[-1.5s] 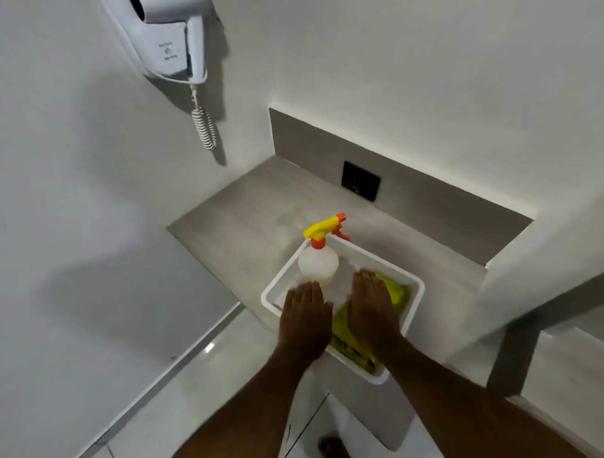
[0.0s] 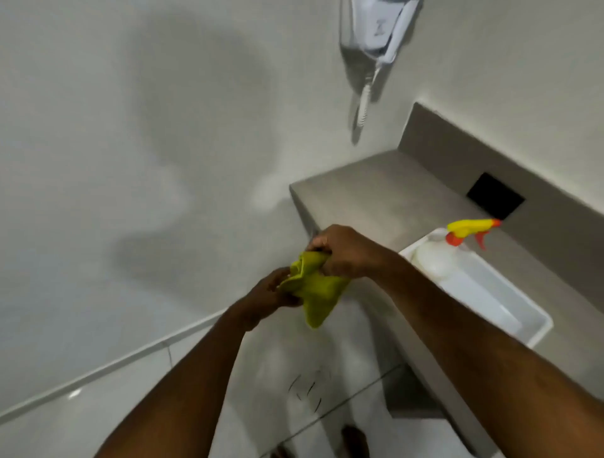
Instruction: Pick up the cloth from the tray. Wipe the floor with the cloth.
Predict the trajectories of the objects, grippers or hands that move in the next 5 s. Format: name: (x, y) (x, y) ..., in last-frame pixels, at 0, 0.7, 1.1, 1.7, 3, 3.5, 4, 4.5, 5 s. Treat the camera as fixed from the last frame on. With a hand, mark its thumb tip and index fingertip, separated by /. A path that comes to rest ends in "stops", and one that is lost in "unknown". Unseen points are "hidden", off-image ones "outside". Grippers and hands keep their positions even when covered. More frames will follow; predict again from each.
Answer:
yellow cloth: (316, 286) (302, 381) (312, 401) (314, 396) (316, 412) (319, 388) (329, 372) (312, 384) (307, 358)
left hand: (298, 304)/(299, 275) (295, 387)/(289, 384) (302, 404)/(298, 399) (282, 425)/(267, 386) stops
right hand: (327, 272)/(312, 265) (320, 371)/(318, 367) (327, 393)/(326, 390) (322, 383)/(336, 380) (308, 412)/(296, 407) (311, 384)/(304, 371) (325, 361)/(329, 349) (308, 376)/(313, 362) (300, 352)/(304, 337)

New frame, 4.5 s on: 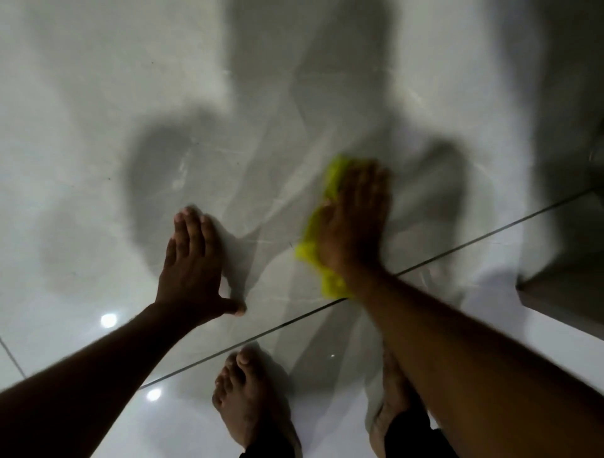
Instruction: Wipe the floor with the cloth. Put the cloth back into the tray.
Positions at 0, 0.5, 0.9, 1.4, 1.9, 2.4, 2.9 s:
yellow cloth: (336, 227) (327, 155) (383, 245) (324, 279) (361, 273) hidden hidden
left hand: (252, 315)/(203, 214) (251, 312)/(201, 212) (250, 313)/(197, 214) (254, 315)/(207, 223) (343, 261)/(332, 266) unknown
right hand: (324, 206)/(345, 168) (306, 136)/(322, 88) (355, 251)/(340, 216) (299, 286)/(278, 249) (386, 282)/(391, 272) unknown

